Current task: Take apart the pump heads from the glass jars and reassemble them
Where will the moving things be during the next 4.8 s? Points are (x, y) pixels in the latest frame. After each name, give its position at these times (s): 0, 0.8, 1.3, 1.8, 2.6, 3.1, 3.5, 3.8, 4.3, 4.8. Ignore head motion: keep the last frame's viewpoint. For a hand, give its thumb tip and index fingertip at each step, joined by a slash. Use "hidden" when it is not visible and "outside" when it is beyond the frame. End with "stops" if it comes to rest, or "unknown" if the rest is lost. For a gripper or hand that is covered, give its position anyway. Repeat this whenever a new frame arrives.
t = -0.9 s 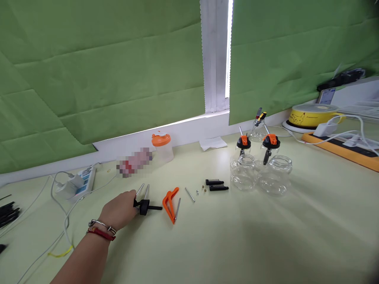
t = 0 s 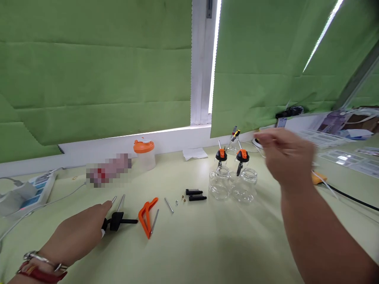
black pump body with metal spout: (243, 157) (258, 149) (211, 237) (155, 260) (146, 231) (145, 230) (145, 230) (146, 230) (144, 229) (142, 228)
orange pump lever: (244, 154) (260, 147) (215, 235) (160, 242) (159, 227) (158, 225) (158, 225) (159, 225) (156, 223) (155, 222)
clear glass jar: (240, 187) (245, 187) (200, 270) (174, 269) (147, 267) stops
black plastic pump tube: (239, 170) (253, 162) (204, 279) (173, 275) (144, 271) (144, 273) (144, 276) stops
small brass nozzle tip: hidden hidden hidden (191, 217) (185, 211) (182, 209) (181, 212) (182, 211) (183, 208) (184, 206)
left hand: (93, 231)/(113, 206) (110, 220)/(123, 207) (160, 265)/(164, 225) (167, 278)/(171, 233) (154, 229)/(158, 219) (154, 228)/(158, 218) (154, 229)/(158, 218) (154, 227)/(159, 219) (153, 226)/(157, 217) (150, 223)/(155, 215)
right hand: (256, 140)/(253, 134) (251, 149)/(252, 143) (207, 246)/(201, 215) (184, 202)/(190, 212) (180, 198)/(186, 212) (179, 204)/(183, 211) (179, 208)/(184, 214) (179, 205)/(184, 212) (187, 210)/(187, 213) (187, 206)/(187, 210)

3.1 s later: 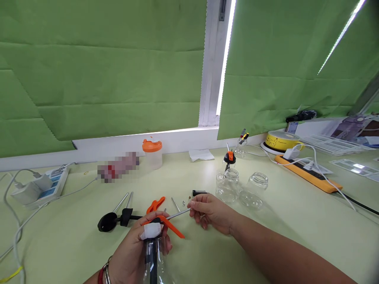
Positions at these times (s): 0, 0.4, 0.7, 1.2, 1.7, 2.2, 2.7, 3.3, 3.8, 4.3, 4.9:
black pump body with metal spout: (154, 226) (154, 228) (155, 227) (153, 226) (152, 225) (140, 221) (144, 228) (144, 225) (147, 226) stops
orange pump lever: (167, 222) (167, 223) (168, 223) (165, 221) (165, 219) (147, 201) (153, 198) stops
clear glass jar: (155, 263) (155, 265) (155, 266) (155, 266) (154, 265) (174, 231) (178, 229) (176, 225) (180, 226) (183, 226) (191, 226)
black plastic pump tube: (153, 268) (153, 272) (153, 273) (153, 273) (153, 272) (173, 230) (177, 225) (175, 222) (178, 223) (179, 224) (179, 219)
left hand: (164, 226)/(167, 216) (164, 226)/(167, 216) (164, 225)/(168, 217) (163, 224)/(166, 214) (160, 220)/(164, 213) (146, 216)/(142, 199) (153, 204)/(151, 224) (151, 204)/(153, 221) (152, 207)/(154, 221) (153, 206)/(154, 223) (155, 207)/(155, 227)
right hand: (188, 203)/(191, 211) (187, 207)/(191, 214) (188, 204)/(192, 212) (193, 210)/(194, 213) (194, 207)/(194, 210) (187, 219)/(177, 222) (188, 249)/(182, 206) (191, 240)/(177, 212) (189, 252)/(178, 206) (192, 253)/(180, 198) (209, 239)/(194, 247)

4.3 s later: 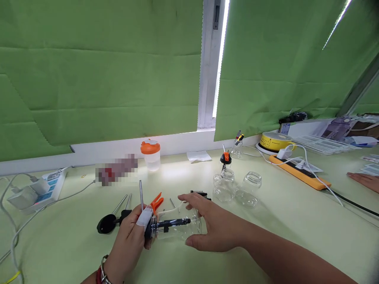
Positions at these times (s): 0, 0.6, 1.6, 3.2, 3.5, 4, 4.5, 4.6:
black pump body with metal spout: (149, 226) (148, 226) (147, 223) (160, 244) (165, 229) (169, 225) (171, 222) (171, 222)
orange pump lever: (156, 200) (154, 198) (150, 196) hidden (161, 243) (173, 251) (175, 244) (177, 244)
clear glass jar: (182, 224) (189, 223) (244, 206) (244, 196) stops
black plastic pump tube: (178, 222) (178, 217) (174, 213) (184, 244) (190, 223) (189, 223) (190, 217) (190, 217)
right hand: (191, 250)/(179, 197) (206, 236)/(193, 244) (242, 219)/(247, 195) (195, 248)/(179, 234) (193, 225)/(192, 240) (196, 222)/(191, 227) (197, 217)/(192, 222) (197, 216)/(191, 217)

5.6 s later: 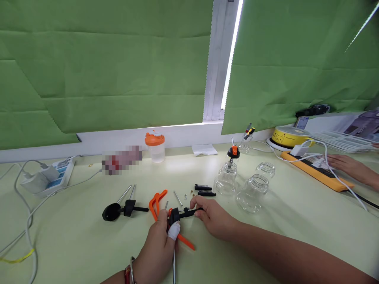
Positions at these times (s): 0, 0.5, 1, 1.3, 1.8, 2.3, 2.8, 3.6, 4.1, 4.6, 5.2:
black pump body with metal spout: (174, 217) (174, 217) (174, 216) (173, 216) (173, 216) (178, 224) (182, 230) stops
orange pump lever: (182, 239) (182, 239) (182, 238) (182, 238) (182, 237) (183, 250) (186, 260) stops
black plastic pump tube: (191, 212) (191, 212) (191, 211) (192, 211) (193, 210) (205, 207) (208, 202) (214, 197) (216, 192) (206, 204) (204, 201)
right hand: (198, 213)/(191, 210) (198, 212)/(191, 209) (198, 212)/(193, 210) (198, 212)/(192, 209) (199, 212)/(195, 209) (210, 210)/(207, 210) (210, 200)/(210, 203) (214, 190)/(221, 201) (218, 188)/(219, 196) (207, 209)/(209, 208) (204, 210)/(196, 208)

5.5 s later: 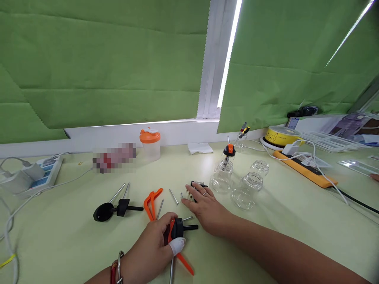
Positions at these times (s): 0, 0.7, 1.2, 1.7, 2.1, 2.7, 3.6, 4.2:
black pump body with metal spout: (178, 228) (180, 224) (187, 238) (194, 270) (189, 268) (191, 274) (198, 191) (190, 215)
orange pump lever: (181, 259) (177, 252) (179, 250) (187, 259) (184, 257) (184, 268) (148, 205) (151, 199)
thin metal piston rod: (187, 219) (190, 218) (179, 223) (190, 249) (189, 244) (170, 204) stops
left hand: (183, 241)/(182, 229) (184, 236)/(184, 218) (191, 265)/(191, 256) outside/(181, 283) outside/(174, 280) outside (152, 202)/(148, 189) (141, 205)/(146, 200)
right hand: (197, 211)/(182, 202) (193, 221)/(191, 228) (190, 250)/(202, 235) (186, 248)/(189, 245) (187, 236)/(187, 239) (178, 217)/(175, 218) (193, 191)/(192, 188) (187, 227)/(185, 214)

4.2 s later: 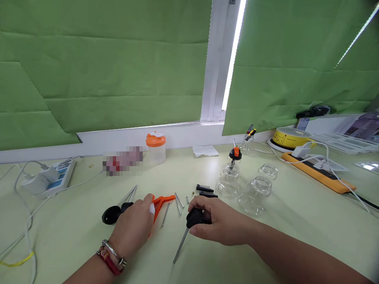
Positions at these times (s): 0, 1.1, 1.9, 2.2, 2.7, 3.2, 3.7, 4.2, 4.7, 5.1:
black pump body with metal spout: (196, 219) (186, 204) (183, 222) (182, 230) (122, 184) (91, 177) (92, 186) (93, 196) (95, 209) (96, 220)
orange pump lever: (158, 202) (156, 207) (150, 210) stops
glass jar with orange and black pump head: (231, 170) (231, 170) (231, 170) (231, 170) (231, 170) (231, 170) (230, 170) (237, 169) (247, 143) (212, 202)
left hand: (149, 207)/(153, 202) (144, 214)/(155, 207) (174, 237)/(184, 205) (177, 246)/(189, 212) (134, 190)/(128, 168) (96, 178)/(92, 164) (103, 190)/(105, 180) unknown
right hand: (194, 232)/(191, 218) (182, 215)/(185, 199) (182, 240)/(179, 215) (183, 250)/(176, 218) (183, 234)/(177, 207) (221, 181)/(218, 166) (235, 154)/(232, 150) (241, 157)/(239, 150) (254, 144)/(256, 130) (232, 202)/(221, 178)

